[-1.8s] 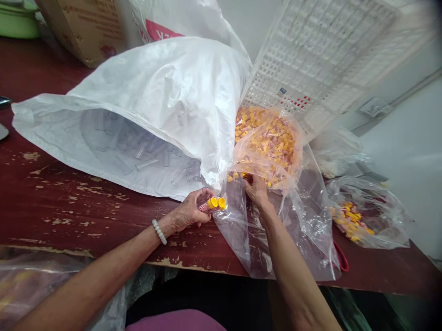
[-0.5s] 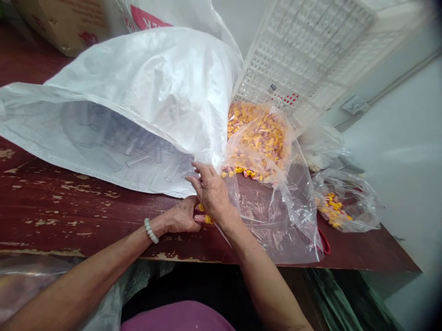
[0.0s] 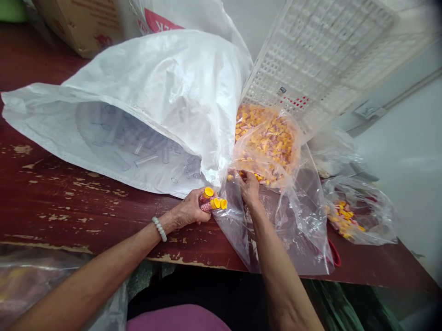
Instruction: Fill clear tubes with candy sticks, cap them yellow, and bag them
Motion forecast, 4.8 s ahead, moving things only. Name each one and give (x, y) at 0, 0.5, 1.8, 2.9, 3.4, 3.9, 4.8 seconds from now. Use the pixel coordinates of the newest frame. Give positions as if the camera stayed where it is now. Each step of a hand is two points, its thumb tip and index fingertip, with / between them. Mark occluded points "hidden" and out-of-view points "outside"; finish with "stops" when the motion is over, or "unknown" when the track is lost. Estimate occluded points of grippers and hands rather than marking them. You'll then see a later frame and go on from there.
bunch of clear tubes with yellow-capped candy sticks: (211, 200) (207, 197) (204, 194) (181, 261) outside outside outside
translucent plastic bag of filled tubes: (55, 285) (55, 285) (55, 285) (55, 285) (55, 285) outside outside
left hand: (210, 218)/(217, 202) (206, 215)/(216, 200) (205, 214)/(214, 199) (187, 279)/(197, 252) outside outside outside
right hand: (238, 173)/(238, 174) (248, 192)/(246, 187) (193, 223)/(203, 200) (187, 281)/(206, 228) outside/(170, 274) outside (72, 298)/(89, 280)

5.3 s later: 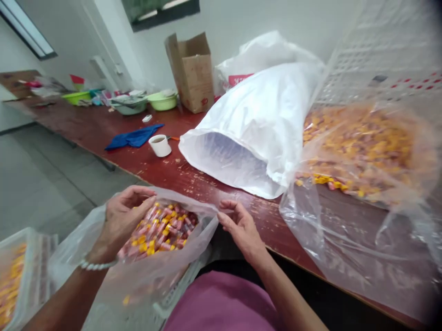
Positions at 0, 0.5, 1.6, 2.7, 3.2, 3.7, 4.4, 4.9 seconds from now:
bunch of clear tubes with yellow-capped candy sticks: hidden hidden hidden (244, 187) (254, 181) (245, 185) (232, 182) (237, 181)
translucent plastic bag of filled tubes: (148, 244) (165, 220) stops
left hand: (160, 197)/(155, 193) (230, 164)/(238, 159) (232, 162)/(241, 161) (247, 191)/(252, 187) (248, 187)/(254, 176) (250, 179)/(250, 177) (242, 182)/(243, 178) (245, 180)/(244, 174)
right hand: (220, 213)/(223, 203) (297, 218)/(294, 215) (253, 185)/(249, 173) (248, 189)/(252, 178) (263, 183)/(261, 180) (256, 186)/(250, 190) (259, 182)/(258, 175) (254, 188)/(253, 182)

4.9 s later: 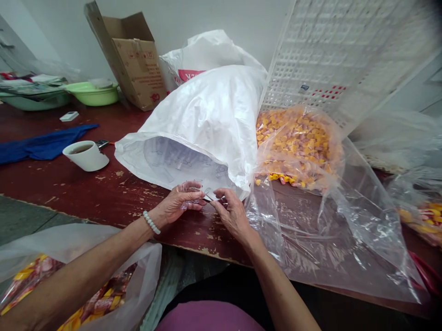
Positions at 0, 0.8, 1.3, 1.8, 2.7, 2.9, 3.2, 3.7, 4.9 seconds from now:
bunch of clear tubes with yellow-capped candy sticks: (193, 197) (205, 204) (221, 215) (239, 228) (243, 225) (248, 227) (249, 229) stops
left hand: (202, 194)/(202, 186) (215, 210)/(212, 192) unknown
right hand: (213, 201)/(213, 194) (246, 199)/(248, 187) unknown

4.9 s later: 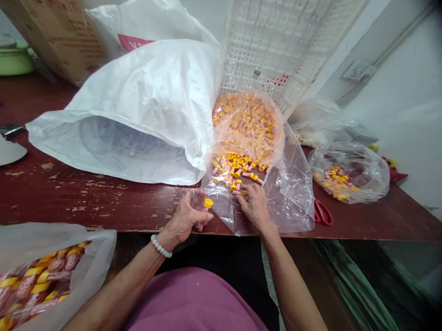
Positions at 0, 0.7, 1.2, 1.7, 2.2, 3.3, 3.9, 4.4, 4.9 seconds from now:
bunch of clear tubes with yellow-capped candy sticks: (200, 204) (214, 211) (202, 207) (211, 209) (216, 213) (213, 208) (219, 214) (210, 209) (211, 211)
left hand: (213, 215)/(204, 197) (219, 225)/(217, 207) (214, 219)/(206, 201) (218, 223)/(213, 203) (219, 227)/(223, 207) (225, 225)/(220, 204) (227, 232)/(226, 210) (222, 224)/(219, 204) (219, 231)/(219, 208)
right hand: (240, 193)/(240, 189) (237, 201)/(234, 183) (247, 186)/(244, 175) (239, 179)/(241, 178) (241, 180)/(239, 178) (225, 197)/(227, 192) (248, 180)/(255, 165) (214, 219)/(220, 191) (204, 234)/(208, 210)

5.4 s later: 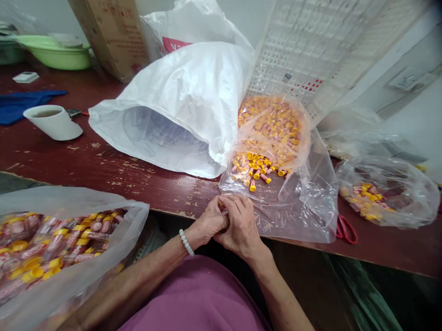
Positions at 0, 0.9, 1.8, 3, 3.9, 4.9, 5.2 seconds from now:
bunch of clear tubes with yellow-capped candy sticks: (223, 211) (204, 223) (25, 231) hidden hidden hidden hidden
left hand: (232, 221)/(233, 204) (224, 238)/(220, 224) (50, 242)/(35, 228) (216, 159)/(216, 141) (198, 159)/(200, 145) (235, 187)/(230, 153) (230, 184)/(228, 151)
right hand: (219, 225)/(217, 199) (199, 250)/(211, 202) (137, 216)/(140, 186) (206, 191)/(203, 186) (209, 192)/(204, 188) (222, 194)/(224, 193) (224, 199)/(221, 195)

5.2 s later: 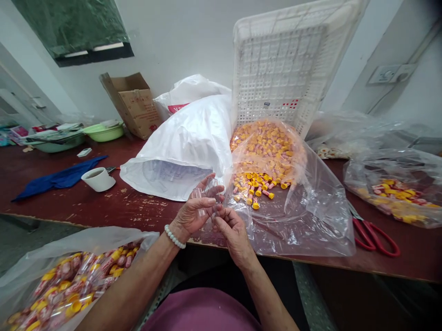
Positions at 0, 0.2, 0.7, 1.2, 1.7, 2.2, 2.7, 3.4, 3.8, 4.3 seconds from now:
bunch of clear empty tubes: (207, 199) (206, 197) (222, 207) (219, 219) (234, 210) (241, 216) (233, 199) (223, 204) (224, 208) (229, 213)
candy stick with yellow cap: hidden hidden hidden hidden hidden hidden hidden (260, 191) (251, 194) (238, 201)
left hand: (216, 202)/(215, 176) (219, 203)/(217, 182) (233, 219)/(229, 206) (232, 237)/(235, 224) (241, 222)/(242, 202) (246, 225)/(251, 221) (238, 205)/(240, 195) (233, 212)/(230, 197) (231, 215)/(233, 201) (230, 220)/(236, 207)
right hand: (217, 217)/(216, 215) (233, 215)/(231, 212) (234, 211)/(241, 195) (216, 221)/(214, 210) (236, 197)/(237, 198) (253, 180)/(253, 183) (246, 193)/(246, 191) (257, 196)/(254, 191) (251, 195)/(247, 191) (239, 200)/(237, 194)

